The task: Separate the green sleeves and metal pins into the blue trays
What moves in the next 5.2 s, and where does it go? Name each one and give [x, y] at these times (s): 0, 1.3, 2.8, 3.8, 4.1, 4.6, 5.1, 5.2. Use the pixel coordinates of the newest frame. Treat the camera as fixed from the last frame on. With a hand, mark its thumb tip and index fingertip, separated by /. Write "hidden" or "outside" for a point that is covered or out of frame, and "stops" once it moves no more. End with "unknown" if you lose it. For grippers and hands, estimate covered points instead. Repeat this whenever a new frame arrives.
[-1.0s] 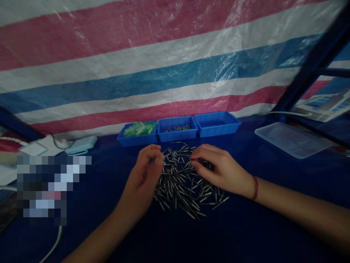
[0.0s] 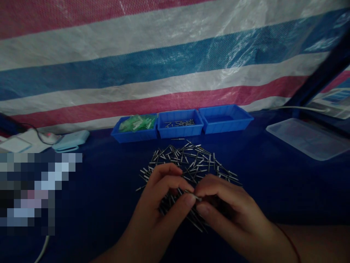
pile of metal pins: [189, 169] [189, 169] [182, 179] [191, 177] [189, 169] [190, 165] stops
metal pin: hidden hidden hidden hidden hidden [192, 192] [207, 186] [207, 185]
left hand: [187, 196]/[193, 194] [157, 154]/[164, 149] [165, 217]/[170, 150] [167, 157]/[176, 136] [168, 160]/[178, 141] [182, 168]/[189, 159] [207, 192]/[207, 186] [204, 188]/[207, 187]
right hand: [199, 205]/[196, 209] [192, 120]/[191, 119] [203, 202]/[188, 147] [195, 254]/[191, 225] [186, 195]/[184, 195] [195, 191]/[190, 197] [211, 179]/[204, 183] [211, 180]/[204, 184]

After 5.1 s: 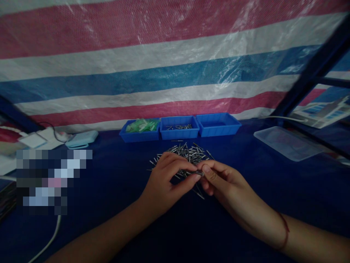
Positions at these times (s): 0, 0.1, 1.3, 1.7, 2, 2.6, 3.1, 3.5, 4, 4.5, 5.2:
metal pin: [198, 172] [198, 171] [196, 168] [199, 166] [218, 121] hidden hidden hidden hidden hidden hidden
metal pin: hidden hidden hidden hidden hidden hidden hidden [195, 157] [188, 165] stops
left hand: [198, 176]/[198, 171] [196, 174]/[198, 172] [189, 168]/[192, 167] [189, 167]/[193, 167] [180, 159]/[183, 146] [164, 157]/[172, 154] [165, 162]/[165, 163] [171, 159]/[172, 161] [186, 167]/[188, 166] [186, 166]/[189, 165] [187, 168]/[191, 164]
right hand: [201, 166]/[197, 171] [201, 167]/[196, 172] [197, 170]/[195, 172] [203, 171]/[200, 167] [217, 124]/[213, 124] [204, 145]/[200, 144] [203, 148]/[198, 148] [197, 160]/[191, 157] [190, 172]/[185, 173] [187, 177]/[183, 171] [189, 172]/[188, 168]

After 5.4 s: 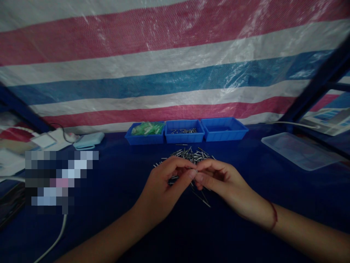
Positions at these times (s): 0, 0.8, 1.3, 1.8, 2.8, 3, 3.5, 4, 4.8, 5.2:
metal pin: [196, 170] [202, 167] [210, 145] hidden hidden hidden hidden hidden hidden hidden
metal pin: hidden hidden hidden hidden hidden [192, 174] [196, 174] [196, 173] [194, 169] [201, 163]
left hand: [192, 172]/[197, 171] [191, 171]/[195, 170] [195, 171]/[199, 174] [172, 158]/[175, 158] [185, 169]/[188, 172] [189, 170]/[190, 173] [193, 173]/[194, 173] [193, 174]/[196, 173] [189, 168]/[192, 166] [195, 168]/[196, 166]
right hand: [195, 178]/[195, 175] [200, 172]/[201, 169] [216, 144]/[214, 145] [220, 141]/[216, 134] [196, 182]/[189, 176] [195, 183]/[190, 184] [196, 180]/[192, 183] [195, 181]/[193, 184] [199, 174]/[196, 173] [204, 167]/[199, 163]

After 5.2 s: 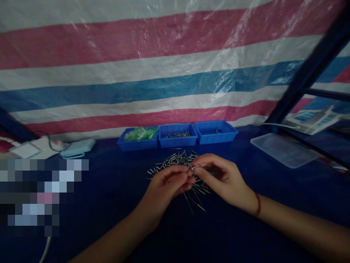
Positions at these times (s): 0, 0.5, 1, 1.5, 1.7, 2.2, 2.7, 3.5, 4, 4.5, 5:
metal pin: [194, 167] [201, 150] hidden hidden hidden hidden hidden hidden hidden hidden hidden
metal pin: hidden hidden hidden hidden [162, 157] [191, 178] [193, 177] [187, 175] [189, 176] [195, 152] [218, 132]
left hand: [189, 173]/[190, 171] [189, 171]/[188, 167] [162, 160]/[166, 156] [156, 162]/[157, 166] [158, 159]/[159, 163] [189, 177]/[191, 191] [195, 182]/[200, 186] [188, 179]/[188, 175] [188, 179]/[190, 175] [186, 175]/[185, 164] [170, 159]/[172, 155]
right hand: [197, 171]/[193, 168] [206, 148]/[205, 149] [219, 137]/[215, 132] [206, 157]/[198, 153] [203, 165]/[196, 164] [197, 181]/[189, 179] [197, 179]/[192, 180] [194, 179]/[189, 177] [191, 183]/[184, 183] [203, 156]/[198, 155] [223, 133]/[222, 127]

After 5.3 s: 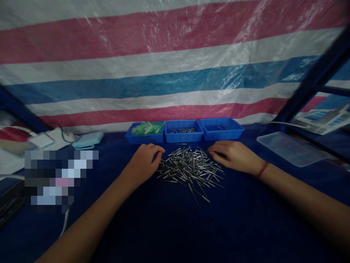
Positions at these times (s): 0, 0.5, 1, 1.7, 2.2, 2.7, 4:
metal pin: hidden hidden [199, 171] [199, 170] [192, 168] [195, 169] hidden
left hand: [164, 153]/[166, 153] [168, 157]/[169, 160] [198, 174]/[203, 175] [200, 174]/[199, 175] [195, 172]/[195, 169] [196, 172]/[194, 169] [162, 157]/[166, 154]
right hand: [212, 152]/[209, 153] [208, 158]/[206, 160] [201, 172]/[196, 169] [205, 170]/[200, 171] [201, 171]/[200, 171] [197, 175]/[195, 178] [209, 153]/[202, 149]

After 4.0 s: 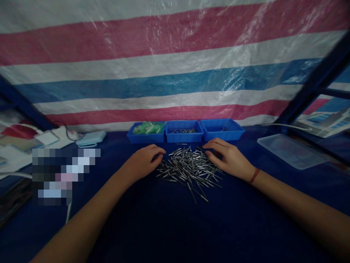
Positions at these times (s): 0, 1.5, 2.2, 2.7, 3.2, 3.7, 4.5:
metal pin: hidden [195, 167] [191, 165] [204, 137] hidden hidden hidden
left hand: [162, 156]/[167, 154] [196, 171]/[198, 170] [193, 168]/[194, 165] [193, 168]/[191, 156] [157, 151]/[162, 151] [157, 163]/[158, 166] [197, 174]/[198, 178]
right hand: [208, 153]/[202, 149] [200, 168]/[195, 168] [197, 168]/[193, 167] [214, 138]/[211, 138] [221, 137]/[218, 133] [209, 154]/[203, 149] [200, 168]/[197, 169]

